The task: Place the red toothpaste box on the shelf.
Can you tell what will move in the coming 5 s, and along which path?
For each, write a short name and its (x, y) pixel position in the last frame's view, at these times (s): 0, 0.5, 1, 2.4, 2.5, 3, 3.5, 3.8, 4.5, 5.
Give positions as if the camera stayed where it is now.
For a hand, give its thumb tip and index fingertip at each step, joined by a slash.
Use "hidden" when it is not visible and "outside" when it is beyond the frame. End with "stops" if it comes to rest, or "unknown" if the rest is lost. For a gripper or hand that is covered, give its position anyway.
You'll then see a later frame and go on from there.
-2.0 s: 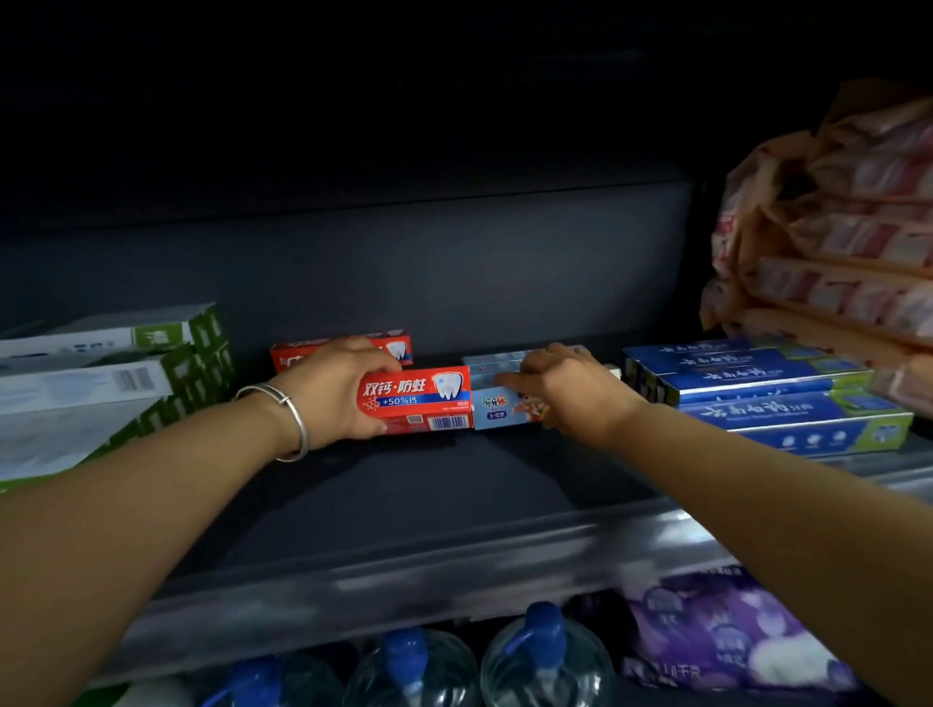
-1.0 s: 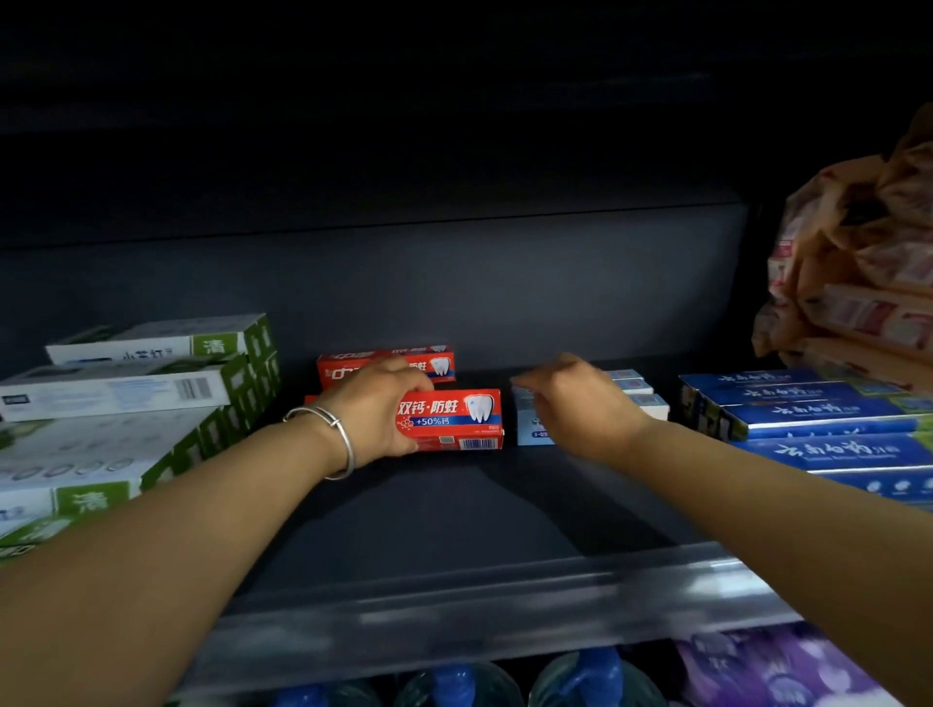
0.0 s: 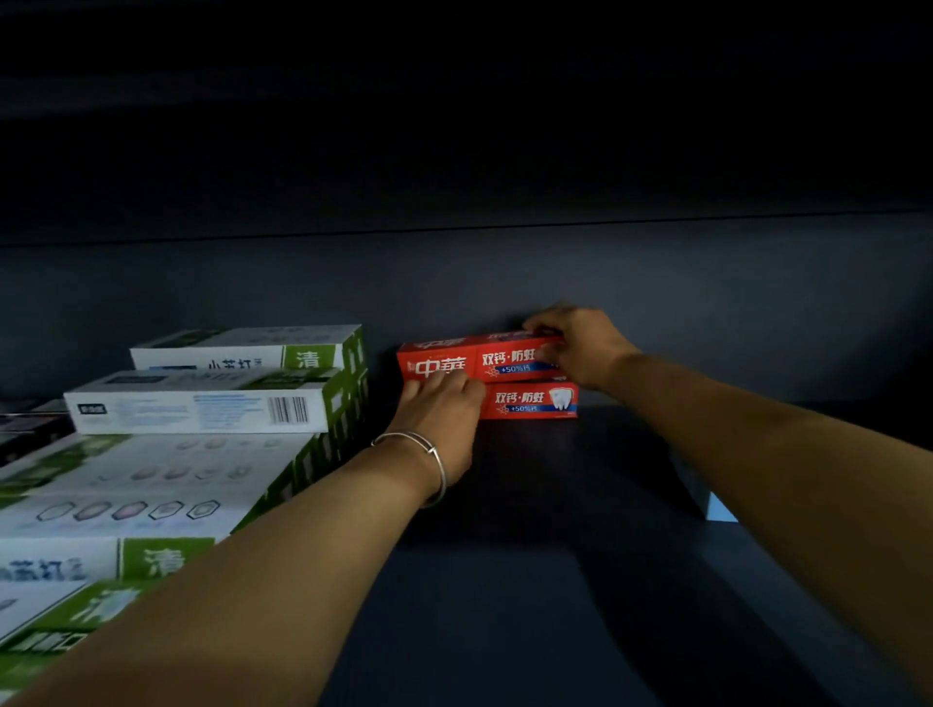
left hand: (460, 415)/(487, 377) (460, 443)/(474, 415) (458, 446)/(473, 415) outside outside outside outside outside outside unknown
right hand: (534, 345)/(524, 318) (543, 348)/(531, 323) (547, 352)/(541, 323) outside outside outside unknown

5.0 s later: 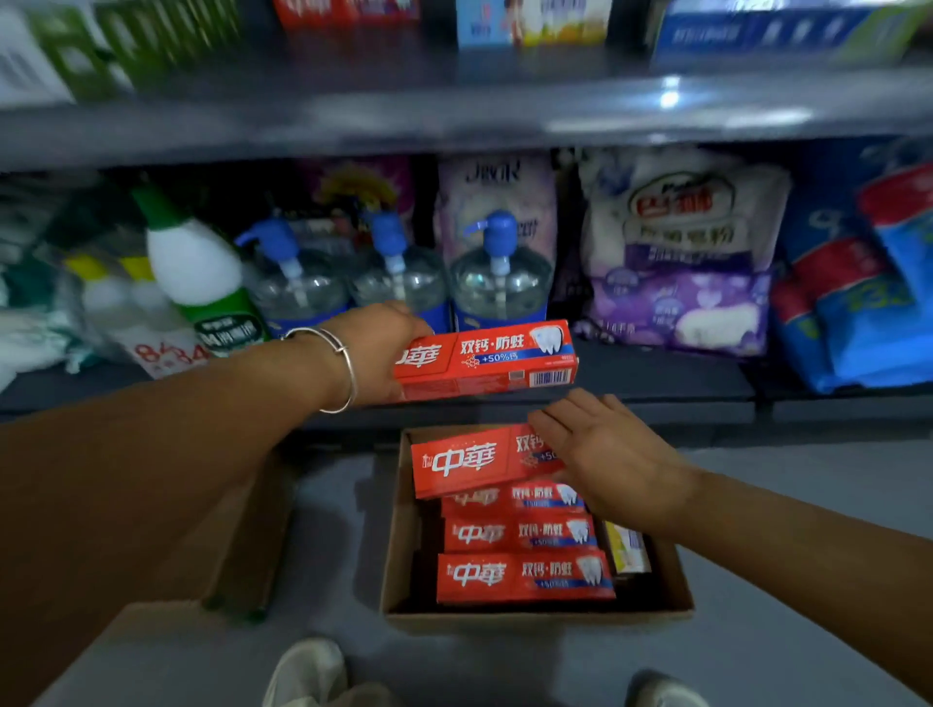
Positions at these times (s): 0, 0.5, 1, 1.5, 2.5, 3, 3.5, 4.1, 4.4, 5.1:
red toothpaste box: (478, 360) (387, 27) outside outside outside outside outside (359, 9) (382, 46) (373, 54)
red toothpaste box: (506, 455) (455, 171) (339, 12) (331, 10) (339, 11) (342, 10) (344, 12) outside stops
left hand: (418, 390)/(433, 343) (277, 49)/outside outside outside outside outside outside outside outside (234, 4)/(246, 14)
right hand: (563, 503)/(540, 436) (519, 274)/(508, 162) (389, 70)/outside (347, 18)/outside (334, 8)/outside (336, 11)/outside (337, 15)/outside outside (353, 11)/outside (334, 19)/outside

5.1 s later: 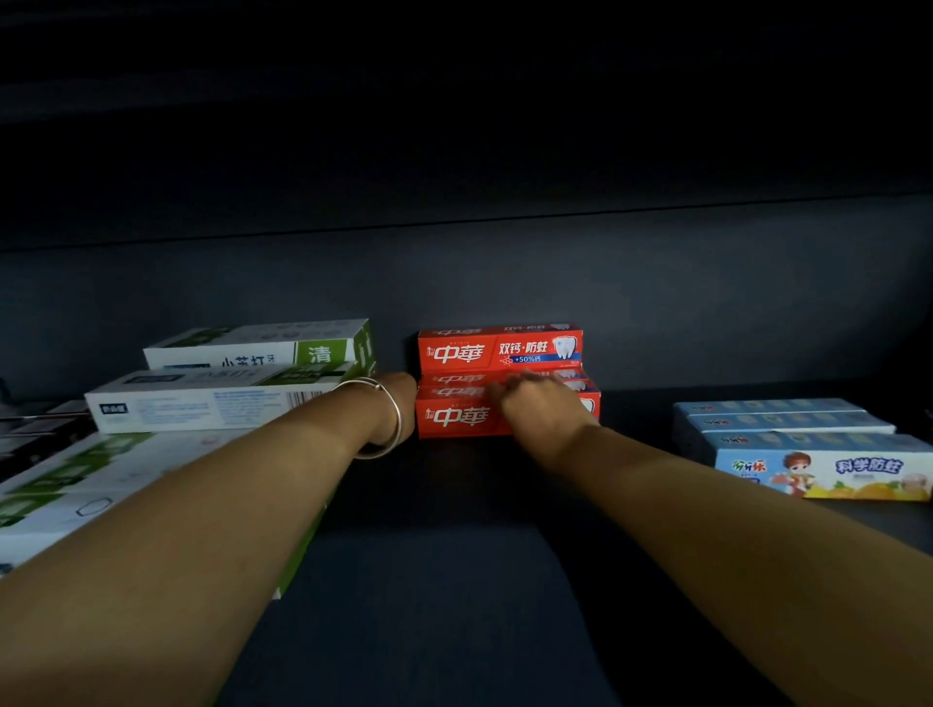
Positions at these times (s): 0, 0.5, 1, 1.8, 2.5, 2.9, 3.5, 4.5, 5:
red toothpaste box: (507, 413) (508, 411) (492, 393) stops
red toothpaste box: hidden hidden hidden outside outside hidden outside (543, 414) (526, 432)
red toothpaste box: hidden hidden hidden hidden hidden hidden outside (545, 505) (530, 500)
left hand: (399, 416)/(404, 415) (438, 436)/(437, 431) outside outside unknown
right hand: (506, 419)/(488, 384) (539, 431)/(518, 404) outside outside outside unknown

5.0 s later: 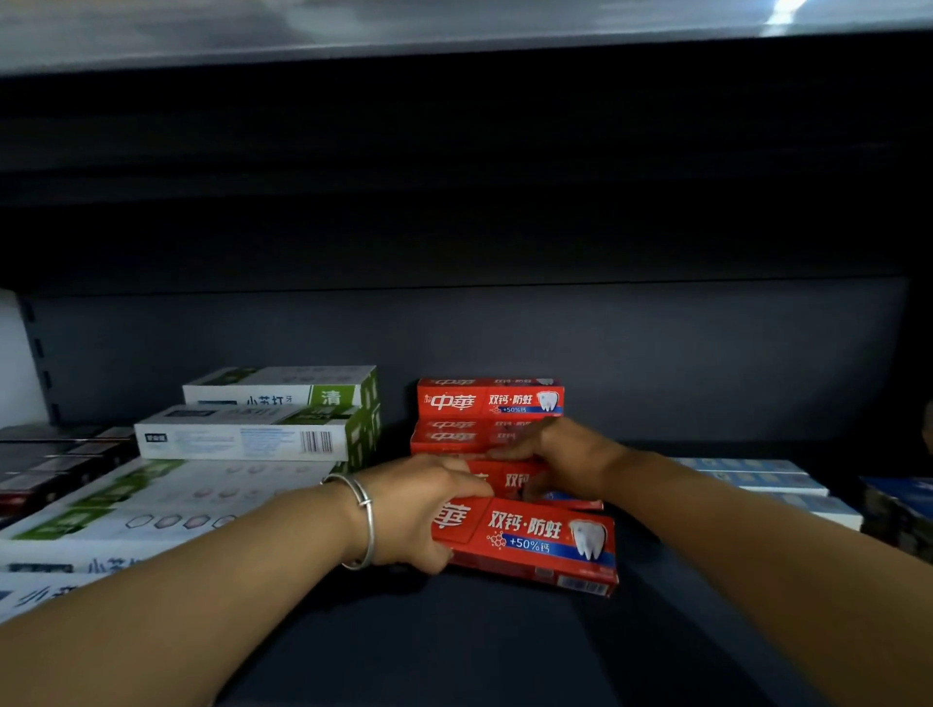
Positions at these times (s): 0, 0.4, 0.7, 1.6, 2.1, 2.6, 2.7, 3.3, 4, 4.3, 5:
red toothpaste box: (503, 477) (489, 467) (485, 466) (489, 451) (489, 451) (489, 451) (489, 451) hidden hidden hidden hidden
red toothpaste box: (496, 536) (493, 534) (492, 533) (489, 501) (491, 489) stops
left hand: (465, 549)/(509, 490) (461, 548)/(503, 489) (461, 547)/(501, 486) (444, 511)/(484, 467) (430, 527)/(477, 522) (481, 539)/(506, 523) (516, 556)/(531, 533) outside outside outside outside
right hand: (511, 479)/(486, 454) (488, 448)/(477, 433) (481, 446)/(476, 430) (490, 497)/(465, 470) (502, 480)/(479, 445) (530, 499)/(503, 470) (568, 523)/(536, 496) outside outside outside outside

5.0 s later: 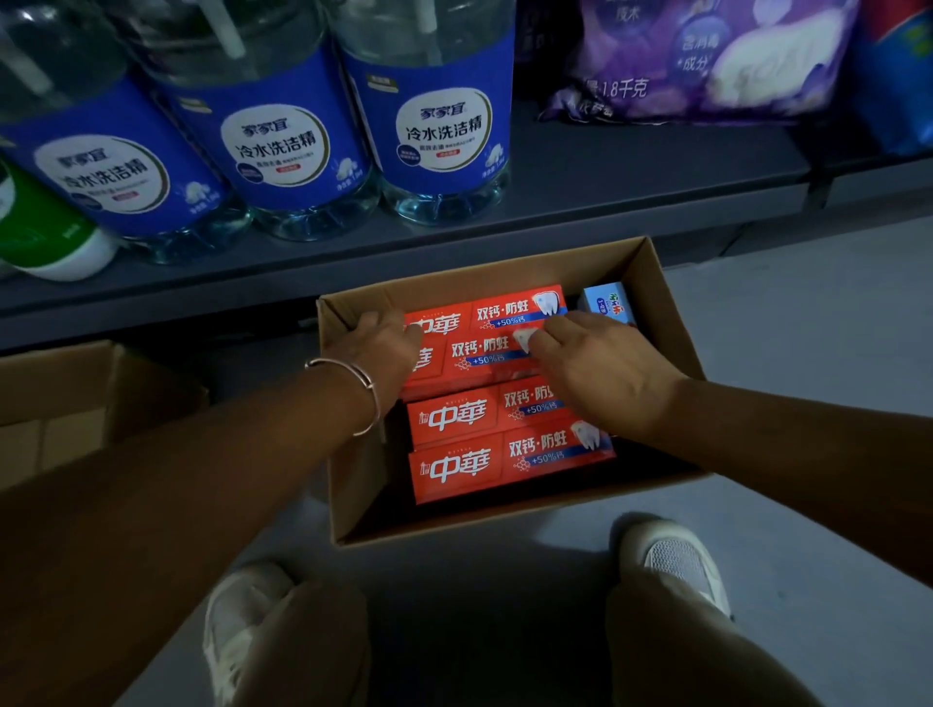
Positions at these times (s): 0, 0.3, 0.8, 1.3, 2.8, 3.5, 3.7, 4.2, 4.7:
red toothpaste box: (474, 357) (480, 304) (496, 298) (497, 305) hidden hidden hidden hidden hidden
red toothpaste box: (499, 407) (503, 409) (502, 409) (501, 409) outside hidden hidden hidden outside
left hand: (401, 379)/(413, 320) (428, 360)/(426, 288) (439, 350)/(444, 279) (441, 352)/(448, 281) unknown
right hand: (531, 374)/(512, 329) (508, 416)/(494, 364) (499, 409)/(484, 357) (492, 412)/(465, 352) unknown

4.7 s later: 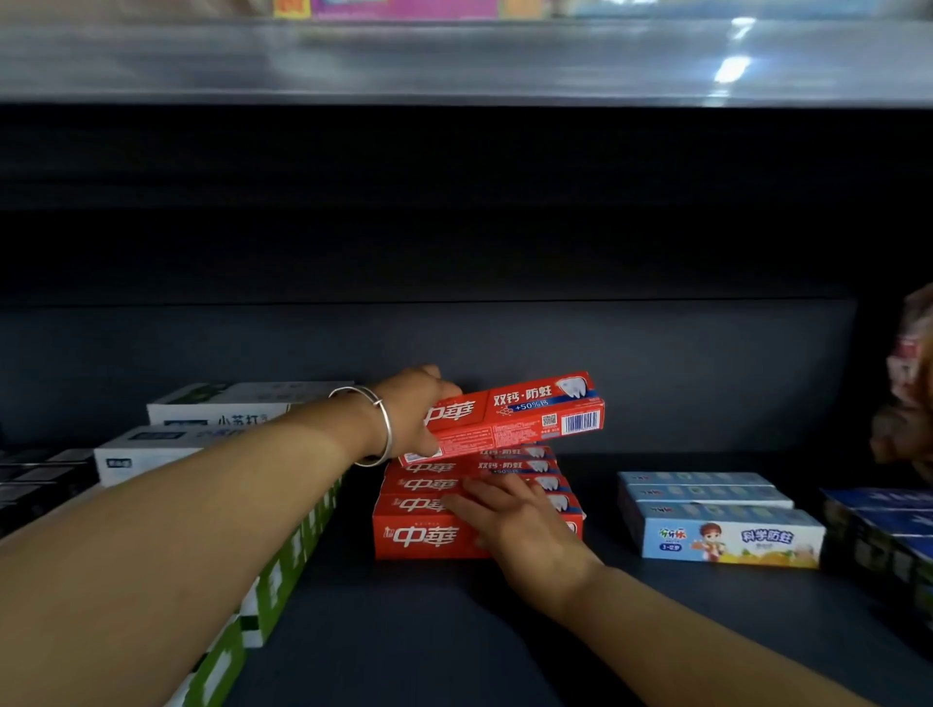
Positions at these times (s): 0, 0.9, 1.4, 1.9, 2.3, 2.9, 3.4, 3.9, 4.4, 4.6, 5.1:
red toothpaste box: (500, 417) (491, 524) (479, 554) (479, 552) (482, 567) stops
red toothpaste box: (478, 532) (476, 515) (475, 506) stops
left hand: (443, 446)/(463, 410) (421, 554)/(461, 479) (331, 541)/(370, 470) (383, 545)/(399, 474) (466, 631)/(478, 556) outside outside unknown
right hand: (474, 533)/(436, 479) (471, 524)/(465, 495) (473, 549)/(459, 495) (467, 542)/(457, 485) (545, 612)/(518, 568) outside outside outside outside outside outside

